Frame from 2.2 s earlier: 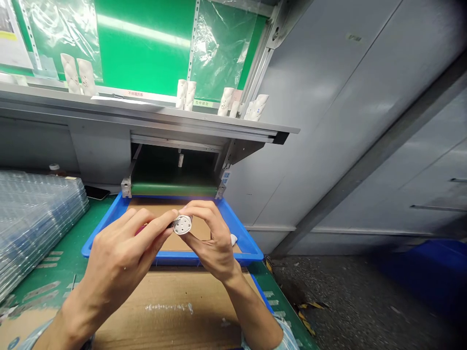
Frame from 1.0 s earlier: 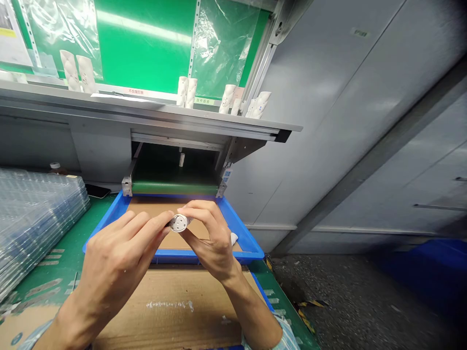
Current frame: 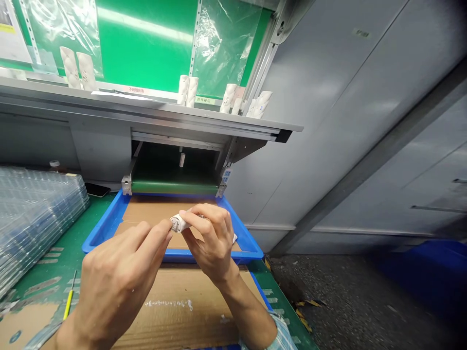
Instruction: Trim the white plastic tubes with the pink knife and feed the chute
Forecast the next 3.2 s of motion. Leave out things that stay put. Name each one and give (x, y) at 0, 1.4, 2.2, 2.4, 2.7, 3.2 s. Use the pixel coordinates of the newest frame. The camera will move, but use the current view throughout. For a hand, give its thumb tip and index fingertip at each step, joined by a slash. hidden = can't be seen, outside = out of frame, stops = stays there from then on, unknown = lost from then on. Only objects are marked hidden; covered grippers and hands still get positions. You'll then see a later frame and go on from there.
pink knife: (172, 227) (145, 226) (169, 226) (169, 225) (136, 226) (155, 224)
white plastic tube: (180, 223) (174, 231) (182, 225) stops
left hand: (166, 236)/(170, 225) (160, 225)/(160, 221) (161, 231)/(174, 214) (160, 228)/(176, 213) (160, 227)/(175, 214) (157, 223)/(171, 213)
right hand: (183, 216)/(179, 213) (170, 233)/(166, 214) (180, 224)/(177, 208) stops

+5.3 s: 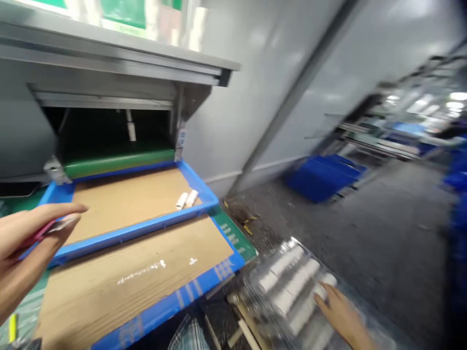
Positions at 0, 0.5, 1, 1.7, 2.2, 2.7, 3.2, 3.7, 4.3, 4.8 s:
pink knife: hidden (37, 200) (49, 213) (66, 231) (55, 234) (53, 234) (55, 233) (58, 232) (51, 237) (47, 240)
white plastic tube: (131, 131) (131, 131) (109, 137) (119, 201) (113, 202) (108, 204) (108, 202) (108, 204) (107, 206) (109, 210)
right hand: (312, 274)/(316, 277) (163, 147)/(165, 140) (108, 144)/(109, 136) (117, 214)/(114, 194) (118, 213)/(108, 190) (115, 215)/(104, 191) (116, 214)/(106, 189) (118, 212)/(106, 190) (120, 219)/(108, 184) (120, 224)/(109, 196)

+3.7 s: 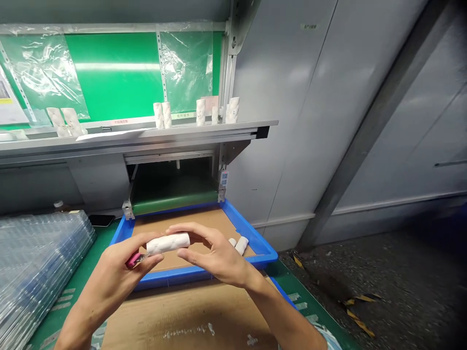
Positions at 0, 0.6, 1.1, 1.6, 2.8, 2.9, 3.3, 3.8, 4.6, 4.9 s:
pink knife: (134, 260) (134, 263) (132, 265) (150, 268) (153, 261) (153, 261) (99, 279) (150, 259) (153, 258) (154, 258)
white plastic tube: (168, 243) (168, 246) (169, 248) (167, 252) (175, 253) (175, 252) (175, 252) (169, 251) stops
left hand: (159, 252)/(161, 237) (162, 254)/(163, 237) (159, 257)/(163, 242) (166, 257)/(160, 245) (173, 258)/(156, 264) (172, 258)/(157, 266) (173, 261)/(160, 268) (166, 257)/(162, 247) (168, 261)/(155, 263) (167, 259)/(156, 263)
right hand: (176, 252)/(167, 231) (178, 258)/(170, 227) (177, 263)/(170, 237) (167, 264)/(167, 245) (174, 257)/(170, 247) (174, 256)/(170, 246) (173, 255)/(172, 244) (173, 265)/(157, 235) (172, 260)/(161, 236) (176, 260)/(160, 239)

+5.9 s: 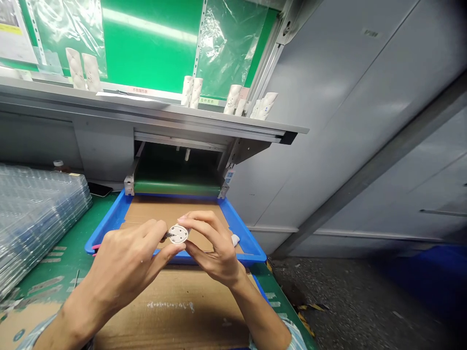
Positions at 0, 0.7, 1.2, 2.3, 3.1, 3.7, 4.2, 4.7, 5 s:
pink knife: (162, 236) (162, 238) (172, 227) (172, 226) (168, 232) (164, 229) (157, 225) (152, 253) (150, 254)
white plastic tube: (179, 233) (179, 232) (184, 229) (182, 228) (180, 226) (179, 229) (182, 232) (175, 232) (179, 224)
left hand: (177, 240)/(159, 246) (178, 237)/(166, 240) (170, 233)/(179, 215) (165, 232)/(179, 217) (172, 235)/(171, 231) (166, 232)/(163, 226) (164, 228)/(164, 215) (176, 240)/(177, 220) (176, 238)/(170, 222)
right hand: (182, 238)/(178, 220) (179, 242)/(180, 222) (183, 234)/(184, 218) (186, 232)/(181, 220) (186, 227)/(181, 223) (182, 232)/(178, 222) (181, 237)/(182, 221) (180, 239)/(183, 208) (183, 230)/(180, 202)

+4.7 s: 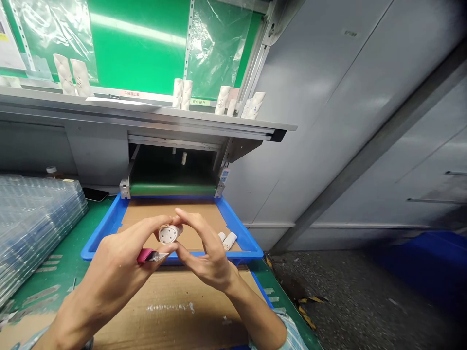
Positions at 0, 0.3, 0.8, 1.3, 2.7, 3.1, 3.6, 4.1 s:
pink knife: (147, 256) (145, 257) (147, 260) (143, 269) (143, 227) (148, 228) (149, 237) (149, 238)
white plastic tube: (169, 233) (174, 225) (176, 222) (173, 238) (176, 230) (172, 231) stops
left hand: (171, 241)/(172, 222) (170, 240)/(165, 224) (171, 242)/(166, 225) (169, 249)/(166, 228) (154, 226)/(152, 229) (171, 236)/(152, 234) (176, 240)/(144, 247) (176, 241)/(145, 248)
right hand: (175, 240)/(176, 209) (177, 231)/(175, 203) (187, 215)/(174, 207) (175, 228)/(159, 243) (178, 234)/(173, 216) (168, 248)/(159, 219) (173, 243)/(166, 221) (174, 243)/(166, 220)

